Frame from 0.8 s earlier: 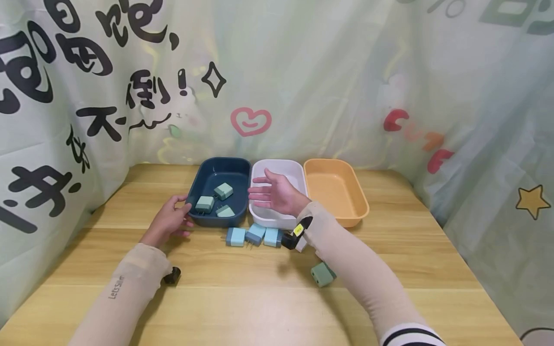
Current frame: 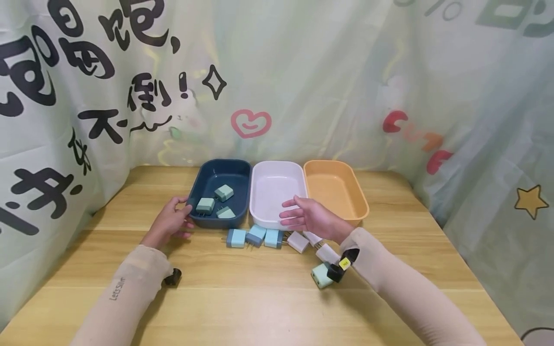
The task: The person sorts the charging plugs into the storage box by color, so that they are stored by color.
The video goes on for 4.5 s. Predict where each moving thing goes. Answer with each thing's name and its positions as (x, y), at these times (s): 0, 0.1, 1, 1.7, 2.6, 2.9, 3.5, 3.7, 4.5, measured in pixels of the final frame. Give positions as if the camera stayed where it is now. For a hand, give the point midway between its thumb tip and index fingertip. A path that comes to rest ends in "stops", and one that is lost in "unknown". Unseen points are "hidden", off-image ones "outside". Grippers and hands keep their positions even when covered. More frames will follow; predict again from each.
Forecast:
green charging plug: (322, 276) (322, 276) (322, 276) (320, 278) (318, 277) (318, 277) (316, 263) (315, 259) (301, 241)
right hand: (292, 203) (296, 208) (323, 250) (323, 262) (320, 282) (319, 281) (315, 263) (314, 259) (301, 237)

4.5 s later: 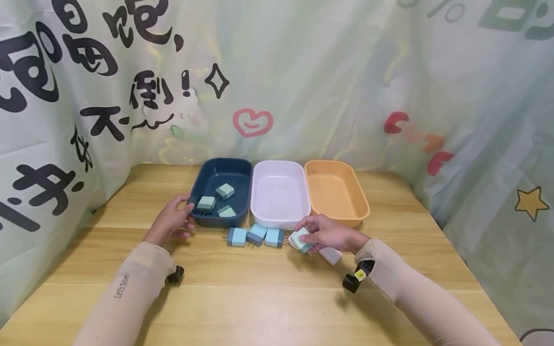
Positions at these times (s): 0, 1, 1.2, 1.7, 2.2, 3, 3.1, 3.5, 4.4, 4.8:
green charging plug: (302, 240) (283, 218) (278, 215) (265, 205) (257, 199) (244, 192) (243, 191) (241, 190) stops
right hand: (302, 237) (286, 208) (281, 203) (270, 193) (263, 185) (253, 178) (254, 178) (250, 176) stops

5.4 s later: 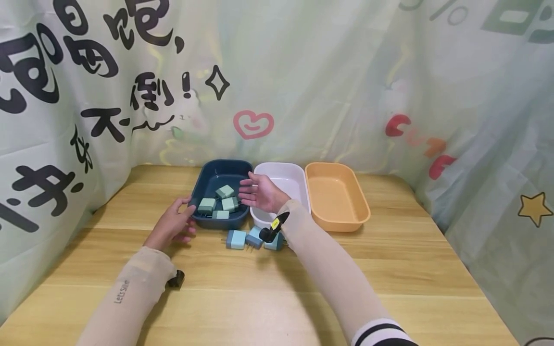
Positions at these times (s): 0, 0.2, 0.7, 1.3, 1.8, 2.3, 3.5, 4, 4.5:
right hand: (248, 178) (251, 178) (264, 179) (281, 188) (299, 201) (319, 219) (333, 252) (330, 259) (330, 258)

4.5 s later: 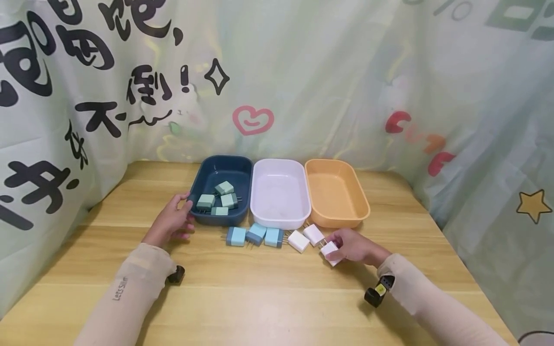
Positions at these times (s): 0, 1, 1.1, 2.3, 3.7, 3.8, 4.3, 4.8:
white charging plug: (332, 253) (325, 228) (324, 225) (298, 200) (280, 197) stops
right hand: (330, 255) (325, 226) (324, 223) (301, 193) (289, 183) stops

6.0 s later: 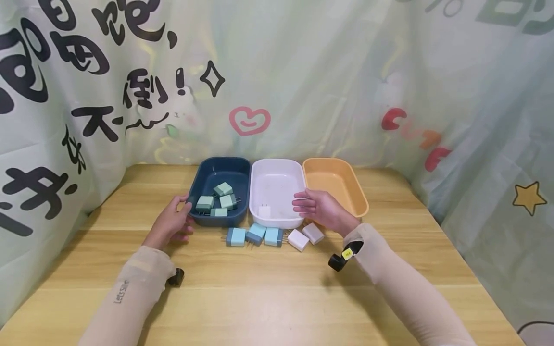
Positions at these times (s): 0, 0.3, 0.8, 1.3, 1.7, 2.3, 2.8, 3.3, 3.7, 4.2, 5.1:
white charging plug: (313, 234) (313, 234) (313, 234) (314, 234) (312, 235) (312, 236) (315, 238) (315, 238) (315, 233) (315, 227) (308, 210)
right hand: (305, 193) (314, 200) (322, 217) (322, 226) (318, 232) (316, 235) (317, 237) (316, 236) (316, 228) (315, 223) (309, 204)

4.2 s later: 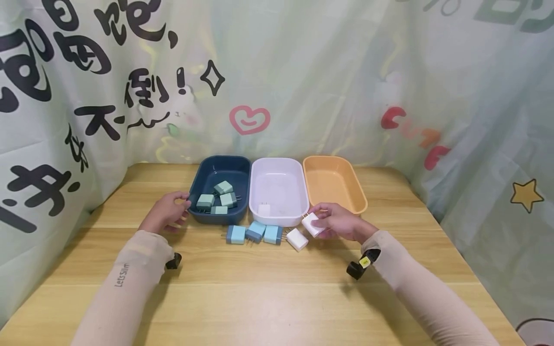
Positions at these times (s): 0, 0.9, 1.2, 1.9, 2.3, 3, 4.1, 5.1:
white charging plug: (313, 224) (307, 207) (305, 202) (298, 194) (295, 192) (289, 194) (279, 211) (279, 211)
right hand: (314, 221) (309, 202) (308, 198) (301, 189) (298, 189) (294, 186) (306, 210) (302, 234)

